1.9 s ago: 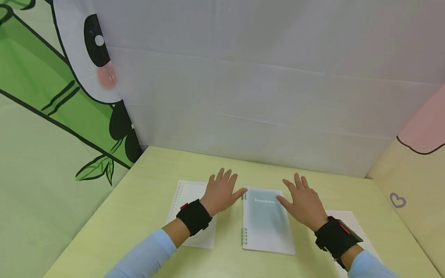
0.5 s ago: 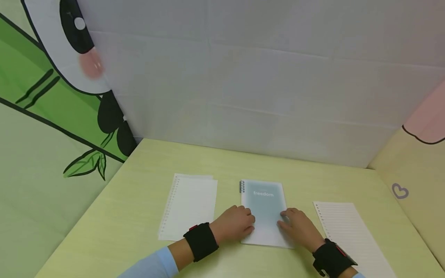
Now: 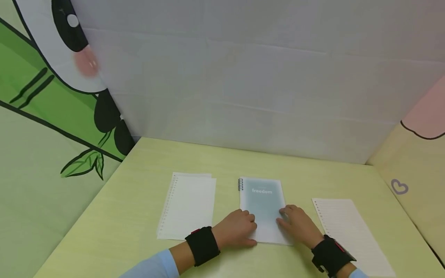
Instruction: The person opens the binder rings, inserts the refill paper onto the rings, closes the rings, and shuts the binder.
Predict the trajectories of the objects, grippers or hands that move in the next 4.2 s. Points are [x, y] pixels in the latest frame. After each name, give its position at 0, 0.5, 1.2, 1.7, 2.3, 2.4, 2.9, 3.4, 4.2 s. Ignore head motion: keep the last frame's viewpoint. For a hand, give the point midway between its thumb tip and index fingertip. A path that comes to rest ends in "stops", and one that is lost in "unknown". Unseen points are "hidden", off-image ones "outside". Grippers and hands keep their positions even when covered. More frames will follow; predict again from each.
ring binder notebook with pale blue cover: [264, 211] [264, 211] [264, 211] [262, 213] [265, 209] [266, 209] [265, 204] [257, 208] [254, 208]
left hand: [246, 236] [245, 236] [245, 237] [240, 240] [248, 231] [249, 231] [247, 210] [230, 185] [210, 194]
right hand: [272, 216] [280, 210] [282, 218] [281, 222] [281, 212] [281, 210] [273, 195] [241, 202] [273, 224]

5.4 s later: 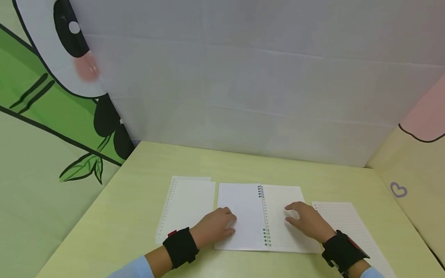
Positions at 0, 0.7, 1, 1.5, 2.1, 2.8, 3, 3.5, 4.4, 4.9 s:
left hand: [227, 224] [247, 187] [253, 183] [252, 186] stops
right hand: [279, 213] [261, 188] [260, 185] [259, 185] [256, 186] stops

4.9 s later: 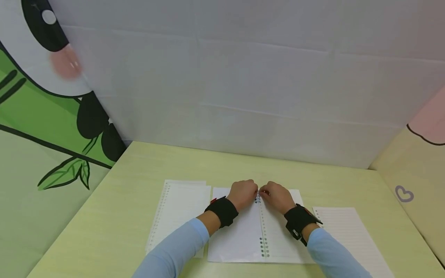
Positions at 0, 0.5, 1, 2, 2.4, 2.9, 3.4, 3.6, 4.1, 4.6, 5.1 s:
left hand: [248, 192] [247, 192] [247, 192] [248, 194] [249, 195] [248, 200] stops
right hand: [253, 193] [253, 193] [254, 193] [254, 195] [255, 198] [253, 202] stops

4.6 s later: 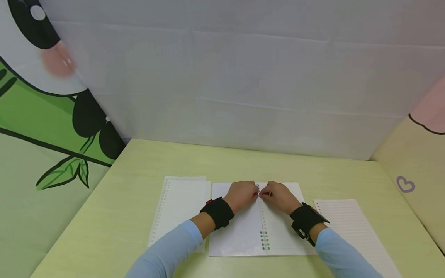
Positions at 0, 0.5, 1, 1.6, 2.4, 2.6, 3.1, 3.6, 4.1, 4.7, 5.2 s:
left hand: [249, 194] [248, 194] [246, 189] [247, 184] [245, 186] [244, 186] [241, 191] [247, 225] [250, 237] stops
right hand: [253, 196] [253, 195] [256, 187] [252, 184] [251, 187] [251, 186] [257, 197] [259, 226] [256, 238] stops

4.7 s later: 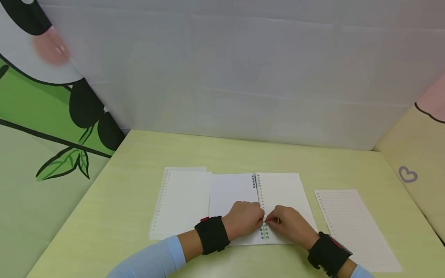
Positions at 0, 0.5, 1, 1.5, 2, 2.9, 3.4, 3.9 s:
left hand: [251, 220] [252, 219] [252, 219] [252, 223] [252, 224] [252, 220] [251, 220] [267, 218]
right hand: [260, 222] [260, 221] [260, 222] [260, 224] [261, 225] [264, 224] [266, 226] [290, 224]

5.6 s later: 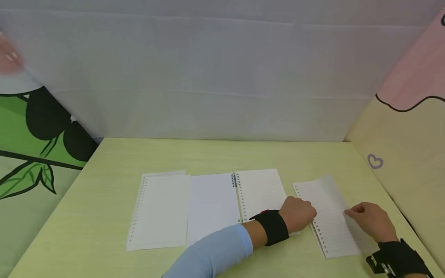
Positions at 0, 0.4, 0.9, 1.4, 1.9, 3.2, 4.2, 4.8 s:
lined refill paper sheet: [330, 216] [328, 210] [326, 196] [311, 204] [297, 208] [270, 197] [267, 200] [267, 200]
left hand: [299, 219] [296, 218] [283, 200] [275, 200] [258, 201] [235, 189] [231, 178] [232, 181]
right hand: [340, 211] [341, 205] [342, 201] [326, 196] [308, 194] [277, 177] [273, 180] [274, 181]

